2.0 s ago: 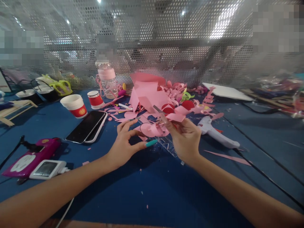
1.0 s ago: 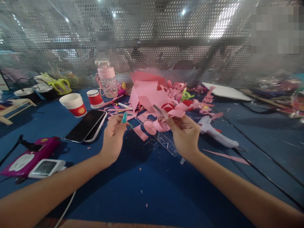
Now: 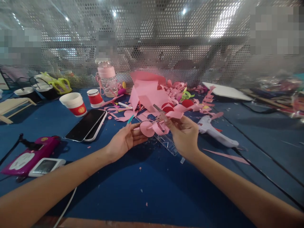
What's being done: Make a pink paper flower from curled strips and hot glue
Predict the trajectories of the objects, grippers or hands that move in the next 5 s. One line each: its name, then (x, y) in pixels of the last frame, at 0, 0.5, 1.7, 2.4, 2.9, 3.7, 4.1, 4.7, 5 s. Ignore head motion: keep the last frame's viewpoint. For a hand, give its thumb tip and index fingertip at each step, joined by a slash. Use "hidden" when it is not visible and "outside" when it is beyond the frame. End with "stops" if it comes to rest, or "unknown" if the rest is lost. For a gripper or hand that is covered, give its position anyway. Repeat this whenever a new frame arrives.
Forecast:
pink curled paper flower: (161, 124) (161, 125) (148, 125) (134, 121) (135, 123) (132, 117) (127, 118) stops
white hot glue gun: (210, 129) (210, 129) (210, 129) (210, 129) (210, 129) (210, 129) (210, 129) (208, 128) (215, 121)
left hand: (131, 119)/(145, 124) (132, 120)/(145, 123) (146, 140)/(145, 128) (140, 128)/(139, 126) (141, 129)/(138, 131) (137, 123)/(138, 117) (133, 118)/(131, 112) stops
right hand: (162, 119)/(164, 115) (163, 118)/(164, 115) (152, 121)/(153, 118) (148, 132)/(142, 135) (149, 134)/(144, 135) (151, 135)/(148, 137) (155, 130)/(153, 120) (220, 140)/(218, 133) (225, 131)/(224, 125)

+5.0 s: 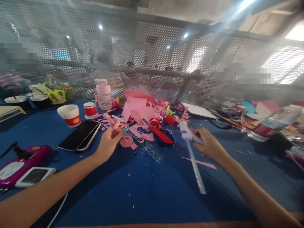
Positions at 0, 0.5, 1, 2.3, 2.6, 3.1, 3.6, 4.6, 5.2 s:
white hot glue gun: (187, 133) (162, 133) (149, 141) (145, 140) (145, 140) (145, 139) (144, 138) (142, 146) (137, 152)
left hand: (125, 131)/(122, 122) (125, 133)/(123, 127) (126, 134)/(126, 132) stops
right hand: (194, 142)/(194, 136) (162, 137)/(155, 145) (145, 149)/(146, 151) (141, 148)/(143, 150) (140, 148)/(143, 150) (140, 147)/(144, 150) (140, 145)/(143, 148) (137, 155)/(140, 155) (136, 155)/(138, 158)

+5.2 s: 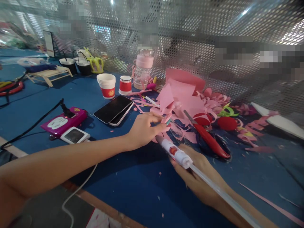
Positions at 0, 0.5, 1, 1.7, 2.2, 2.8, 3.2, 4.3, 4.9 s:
white hot glue gun: (176, 153) (179, 154) (184, 154) (179, 153) (177, 153) (182, 154) (188, 149) (209, 144) (209, 145)
left hand: (167, 125)/(169, 125) (165, 123)/(168, 124) (165, 121)/(166, 124) (165, 122)/(167, 123) (165, 122)/(167, 124) (165, 121)/(166, 125) (165, 121)/(165, 127) (167, 122)/(167, 126) (166, 122)/(163, 129)
right hand: (176, 157)/(176, 162) (176, 159)/(178, 164) (179, 160)/(182, 166) (176, 157)/(180, 165) (175, 157)/(178, 164) (176, 158)/(177, 164) (180, 156)/(181, 164) (185, 147)/(189, 155) (187, 150)/(193, 157)

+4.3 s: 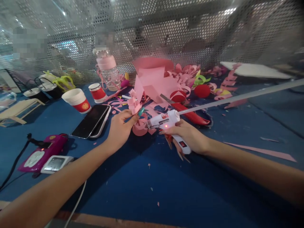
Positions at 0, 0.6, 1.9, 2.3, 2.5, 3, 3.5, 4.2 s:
pink curled paper flower: (136, 108) (136, 108) (134, 111) (136, 111) (135, 110) (136, 111) (136, 109) (158, 99)
white hot glue gun: (168, 121) (170, 122) (231, 117) (236, 118) (239, 120) (248, 123) stops
left hand: (139, 114)/(143, 117) (139, 115)/(140, 121) (138, 114)/(141, 120) (138, 115)/(141, 121) (139, 115)/(141, 120) (140, 115)/(144, 119) (140, 115)/(143, 121) (120, 112)/(129, 99)
right hand: (162, 130)/(167, 136) (164, 133)/(171, 136) (233, 126)/(244, 123) unknown

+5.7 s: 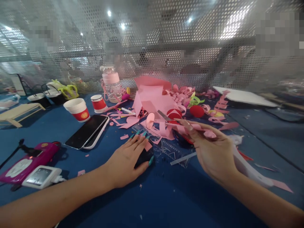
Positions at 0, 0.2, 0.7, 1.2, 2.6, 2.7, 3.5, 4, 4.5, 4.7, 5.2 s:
pink curled paper flower: (181, 128) (180, 126) (184, 126) (189, 121) (184, 124) (184, 124) (181, 125) (179, 128) (192, 120) (195, 118) (194, 118)
left hand: (149, 163)/(148, 141) (148, 162)/(150, 142) (138, 140)/(140, 127) (137, 141)/(134, 125) (126, 130)/(120, 124) (128, 132)/(117, 125) (117, 125)/(118, 125) (122, 121)/(124, 123) (132, 130)/(135, 130) (133, 131)/(136, 135) (148, 161)/(153, 137)
right hand: (188, 127)/(192, 124) (188, 126)/(193, 124) (192, 124)/(196, 122) (198, 119)/(203, 117) (193, 119)/(199, 120) (193, 119)/(198, 119) (193, 123)/(193, 117) (192, 123)/(191, 116) unknown

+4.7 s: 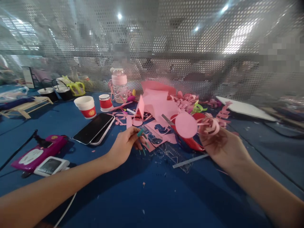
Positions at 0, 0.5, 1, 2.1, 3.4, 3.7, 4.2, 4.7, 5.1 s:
clear plastic stencil ruler: (173, 156) (173, 156) (173, 156) (173, 156) (173, 156) (173, 156) (173, 156) (173, 156) (159, 158)
left hand: (140, 132)/(142, 136) (153, 162)/(158, 139) (154, 166)/(154, 140) (159, 150)/(150, 124) (152, 128)/(154, 120) (154, 125)/(157, 119) (152, 131)/(162, 123) (146, 142)/(156, 129) (150, 145)/(154, 133)

